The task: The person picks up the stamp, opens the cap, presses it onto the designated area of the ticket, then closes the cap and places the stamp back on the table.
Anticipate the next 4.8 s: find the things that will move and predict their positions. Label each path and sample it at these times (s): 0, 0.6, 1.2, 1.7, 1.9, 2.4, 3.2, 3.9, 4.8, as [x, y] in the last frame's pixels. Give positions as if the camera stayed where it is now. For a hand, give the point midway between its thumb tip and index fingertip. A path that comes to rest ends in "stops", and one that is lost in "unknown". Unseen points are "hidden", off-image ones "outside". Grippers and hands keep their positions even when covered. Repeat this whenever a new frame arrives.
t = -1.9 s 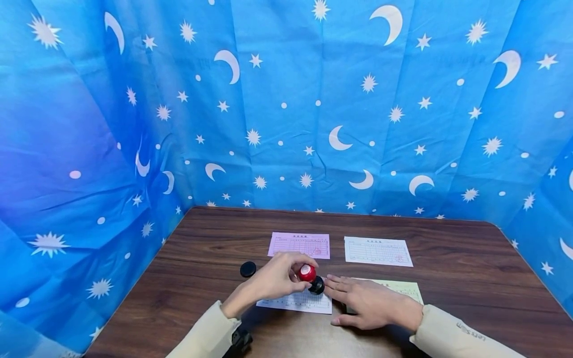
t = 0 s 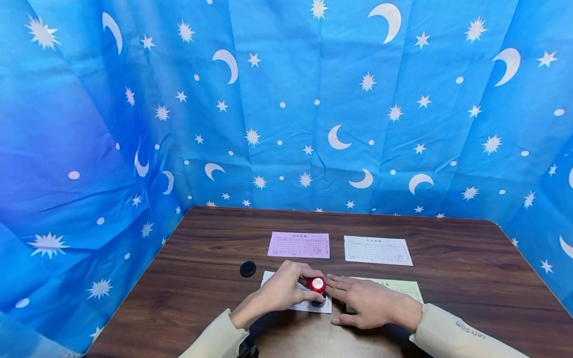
red and black stamp: [317, 288] [316, 290] [317, 291] [317, 291] [317, 291] [317, 292] [318, 292] [318, 292] [297, 271]
left hand: [312, 287] [311, 287] [311, 287] [310, 285] [310, 285] [311, 286] [311, 287] [311, 286] [292, 268]

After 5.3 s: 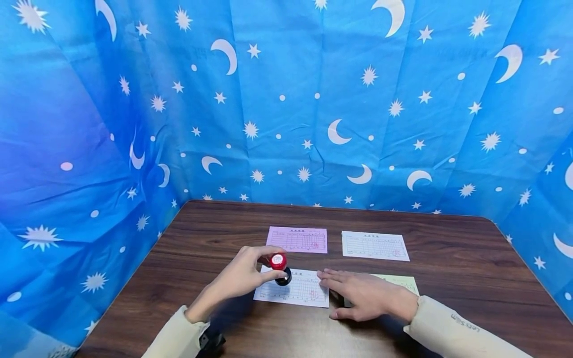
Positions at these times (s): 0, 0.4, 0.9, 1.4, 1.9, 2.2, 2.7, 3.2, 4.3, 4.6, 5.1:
red and black stamp: [280, 267] [279, 267] [287, 271] [310, 275] [344, 271] [360, 271] [382, 274] [401, 285] [412, 292] stops
left hand: [276, 261] [275, 260] [284, 265] [306, 268] [341, 263] [354, 267] [375, 271] [393, 281] [402, 289] [406, 290] [408, 292]
right hand: [311, 294] [312, 287] [352, 288] [379, 292] [391, 298] [394, 299] [394, 299] [394, 302] stops

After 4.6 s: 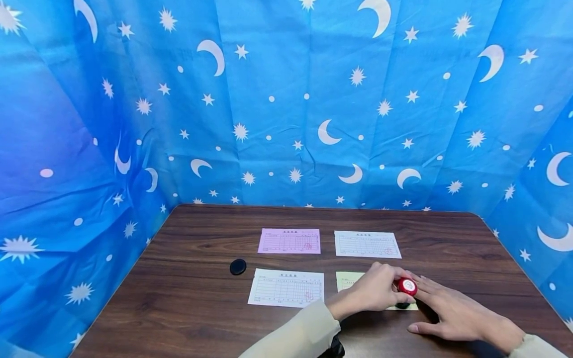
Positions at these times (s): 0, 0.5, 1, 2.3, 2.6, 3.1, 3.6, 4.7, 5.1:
red and black stamp: [406, 290] [407, 290] [407, 291] [410, 292] [410, 291] [410, 293] [378, 280] [311, 274] [288, 270]
left hand: [398, 287] [400, 289] [399, 286] [391, 294] [394, 289] [391, 295] [368, 280] [304, 272] [281, 268]
right hand: [389, 301] [389, 301] [389, 301] [388, 301] [389, 300] [388, 301] [385, 298] [367, 279] [335, 265]

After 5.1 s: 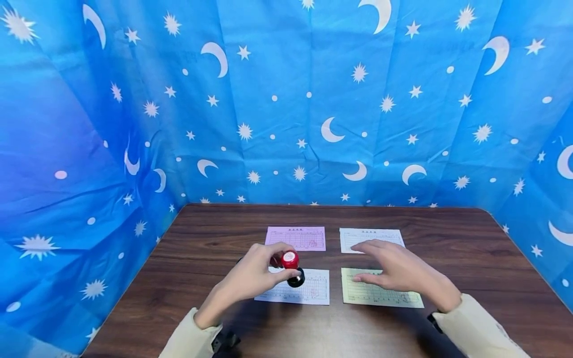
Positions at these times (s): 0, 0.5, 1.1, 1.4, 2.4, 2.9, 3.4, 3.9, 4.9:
red and black stamp: [292, 266] [265, 272] [243, 279] [230, 281] [213, 285] [217, 284] [221, 283] [238, 282] [283, 272]
round black stamp cap: [244, 263] [244, 263] [244, 263] [244, 263] [244, 263] [243, 262] [243, 260] [254, 254] [313, 263]
left hand: [285, 264] [260, 268] [240, 274] [227, 274] [209, 275] [212, 275] [217, 276] [231, 275] [270, 270]
right hand: [339, 261] [304, 257] [271, 256] [253, 257] [231, 260] [231, 263] [230, 256] [241, 253] [297, 263]

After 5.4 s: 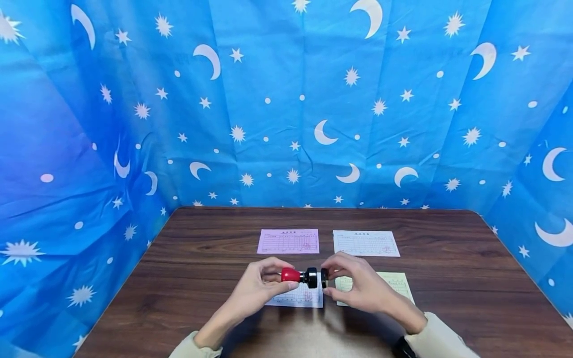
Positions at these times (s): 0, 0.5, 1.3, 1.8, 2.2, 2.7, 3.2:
red and black stamp: [299, 276] [306, 275] [307, 277] [305, 275] [299, 274] [271, 257] [240, 248]
round black stamp cap: [324, 277] [326, 276] [325, 278] [323, 276] [317, 277] [285, 262] [249, 257]
left hand: [284, 274] [291, 272] [292, 274] [291, 273] [285, 270] [257, 251] [233, 242]
right hand: [309, 277] [312, 275] [310, 277] [306, 275] [303, 275] [319, 264] [334, 264]

